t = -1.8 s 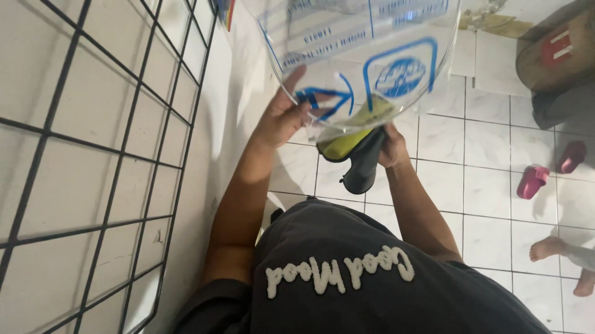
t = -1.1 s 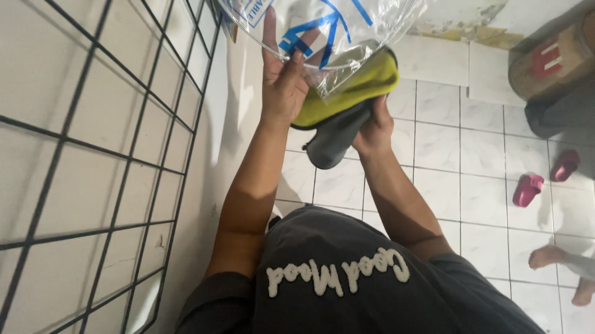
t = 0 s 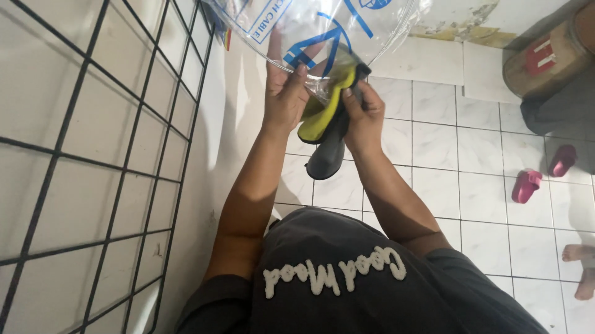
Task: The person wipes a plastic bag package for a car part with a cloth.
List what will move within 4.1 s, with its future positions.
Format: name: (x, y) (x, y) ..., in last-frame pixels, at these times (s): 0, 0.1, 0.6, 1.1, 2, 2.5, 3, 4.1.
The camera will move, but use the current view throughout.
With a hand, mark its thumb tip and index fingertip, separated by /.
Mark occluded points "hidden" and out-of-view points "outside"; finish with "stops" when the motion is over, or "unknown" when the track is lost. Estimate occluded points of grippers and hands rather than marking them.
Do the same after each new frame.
clear plastic clutch cable bag with blue print: (318, 17) (319, 19) (315, 26) (314, 15) outside outside outside outside
yellow and gray cloth: (331, 116) (329, 120) (332, 118) (324, 121) (325, 123) (322, 124) (337, 111) (361, 101)
left hand: (302, 68)/(278, 27) (302, 69)/(278, 28) (297, 75)/(272, 37) (293, 71)/(269, 35) (292, 67)/(269, 28) (295, 71)/(276, 32) (288, 70)/(264, 31) (289, 78)/(265, 41)
right hand: (345, 91)/(343, 81) (343, 95)/(341, 84) (340, 96)/(339, 87) (327, 102)/(326, 93) (345, 103)/(346, 91) (345, 92)/(347, 86) (359, 96)/(361, 74) (389, 89)/(386, 66)

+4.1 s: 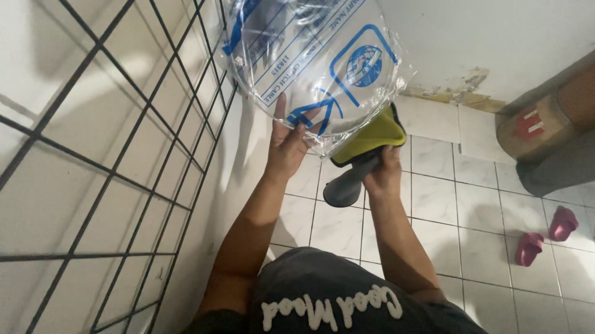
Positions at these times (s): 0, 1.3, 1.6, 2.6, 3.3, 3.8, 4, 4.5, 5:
clear plastic clutch cable bag with blue print: (314, 60) (324, 63) (324, 66) (330, 79) (348, 86) (362, 104) (363, 105) (365, 109) (365, 110)
yellow and gray cloth: (364, 150) (374, 160) (334, 177) (419, 131) (394, 157) (394, 169) (392, 172) stops
left hand: (302, 126)/(284, 94) (307, 129)/(292, 98) (312, 136)/(297, 104) (302, 142)/(295, 112) (310, 145)/(305, 113) (300, 121)/(305, 102) (303, 112)/(307, 98) (298, 104)/(303, 88) (301, 109)/(303, 85)
right hand: (390, 142)/(388, 122) (406, 151)/(401, 133) (363, 148)/(366, 135) (451, 108)/(459, 96) (417, 130)/(424, 123) (418, 145)/(424, 138) (417, 147)/(423, 141) stops

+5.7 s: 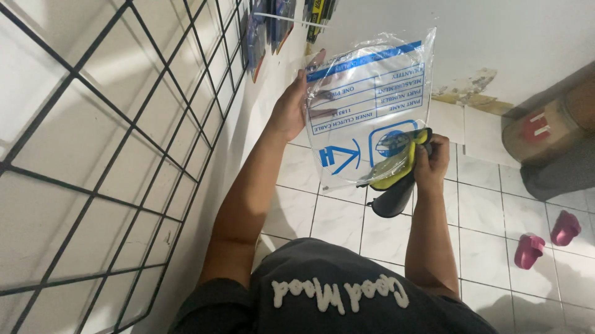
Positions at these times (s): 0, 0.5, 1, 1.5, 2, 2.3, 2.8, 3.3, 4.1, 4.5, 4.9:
clear plastic clutch cable bag with blue print: (370, 109) (354, 103) (361, 105) (366, 93) (381, 103) (362, 116) (371, 87) (361, 80) (376, 89) (361, 102) (363, 99)
yellow and gray cloth: (396, 171) (417, 162) (386, 124) (351, 134) (364, 119) (371, 117) (358, 130) (372, 139) (382, 140) (364, 163) (362, 170)
left hand: (299, 73)/(321, 55) (295, 67)/(321, 51) (321, 76)/(345, 60) (310, 77)/(339, 61) (330, 91)/(355, 79) (334, 90)/(363, 76) (332, 76)/(362, 57) (379, 141)/(396, 123) (315, 125)/(306, 107) (309, 118)/(306, 94) (307, 116)/(309, 90)
right hand: (421, 145)/(426, 139) (445, 145)/(453, 140) (391, 130)/(399, 109) (319, 140)/(324, 113) (342, 112)/(352, 86) (380, 83)/(389, 57) (348, 133)/(355, 110) (430, 104)/(398, 85) (418, 134)/(408, 122) (401, 151)/(383, 137) (391, 156)/(382, 143)

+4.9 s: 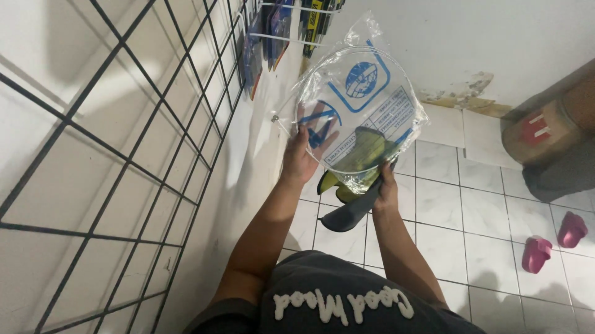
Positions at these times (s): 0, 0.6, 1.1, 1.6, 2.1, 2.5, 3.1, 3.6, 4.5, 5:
clear plastic clutch cable bag with blue print: (355, 109) (341, 106) (343, 95) (344, 90) (344, 106) (345, 106) (336, 105) (319, 94) (318, 87) (320, 88)
yellow and gray cloth: (361, 178) (435, 127) (349, 132) (343, 165) (375, 123) (357, 124) (358, 133) (339, 168) (324, 178) (331, 176)
left hand: (301, 129)/(302, 104) (306, 125)/(311, 99) (306, 118)/(318, 96) (290, 117)/(301, 89) (303, 128)/(317, 100) (306, 130)/(324, 114) (307, 129)/(324, 102) (285, 113)/(294, 83) (278, 118)/(283, 87) (268, 120)/(275, 90)
right hand: (387, 162)/(379, 150) (444, 151)/(453, 111) (306, 151)/(319, 120) (341, 164)/(345, 143) (369, 107)/(373, 81) (321, 131)/(319, 105) (362, 99)/(362, 74) (351, 141)/(350, 125) (329, 175)/(327, 154) (342, 160)/(342, 141)

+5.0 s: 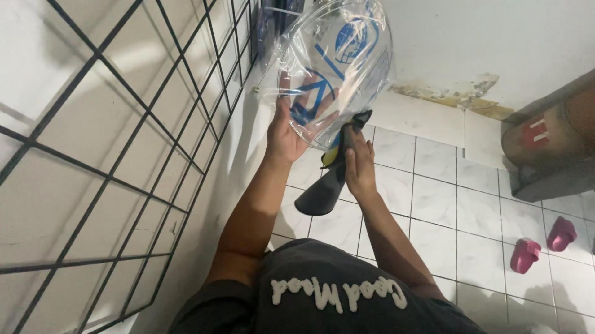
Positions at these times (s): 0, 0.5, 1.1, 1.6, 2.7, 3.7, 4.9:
clear plastic clutch cable bag with blue print: (333, 72) (342, 92) (343, 105) (344, 109) (363, 98) (352, 88) (343, 135)
yellow and gray cloth: (335, 165) (365, 137) (381, 105) (370, 105) (354, 135) (346, 132) (347, 147)
left hand: (278, 101)/(286, 70) (290, 115)/(304, 86) (302, 122)/(321, 99) (317, 120)/(337, 108) (307, 107)/(333, 88) (298, 89)/(324, 71) (320, 120)/(345, 105)
right hand: (347, 150)/(349, 130) (377, 115)/(380, 97) (376, 95)/(380, 69) (337, 116)/(337, 88) (325, 147)/(324, 132) (318, 150)/(317, 131) (362, 92)/(355, 75)

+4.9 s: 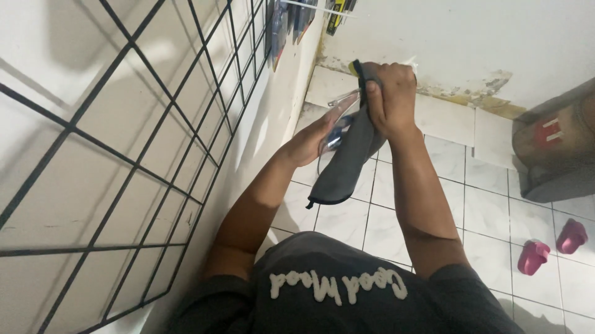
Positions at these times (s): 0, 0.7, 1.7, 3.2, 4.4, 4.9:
clear plastic clutch cable bag with blue print: (349, 125) (358, 111) (332, 120) (343, 103) (328, 122) (346, 114)
yellow and gray cloth: (353, 137) (349, 114) (381, 113) (379, 113) (354, 105) (415, 95)
left hand: (326, 110)/(352, 95) (337, 105)/(346, 95) (294, 94)/(314, 87) (276, 89)/(294, 78) (351, 87)/(348, 85) (343, 80)/(342, 77)
right hand: (369, 81)/(362, 64) (344, 108)/(344, 80) (424, 73)/(424, 57) (413, 88)/(415, 61) (377, 101)/(374, 74) (436, 109)/(455, 73)

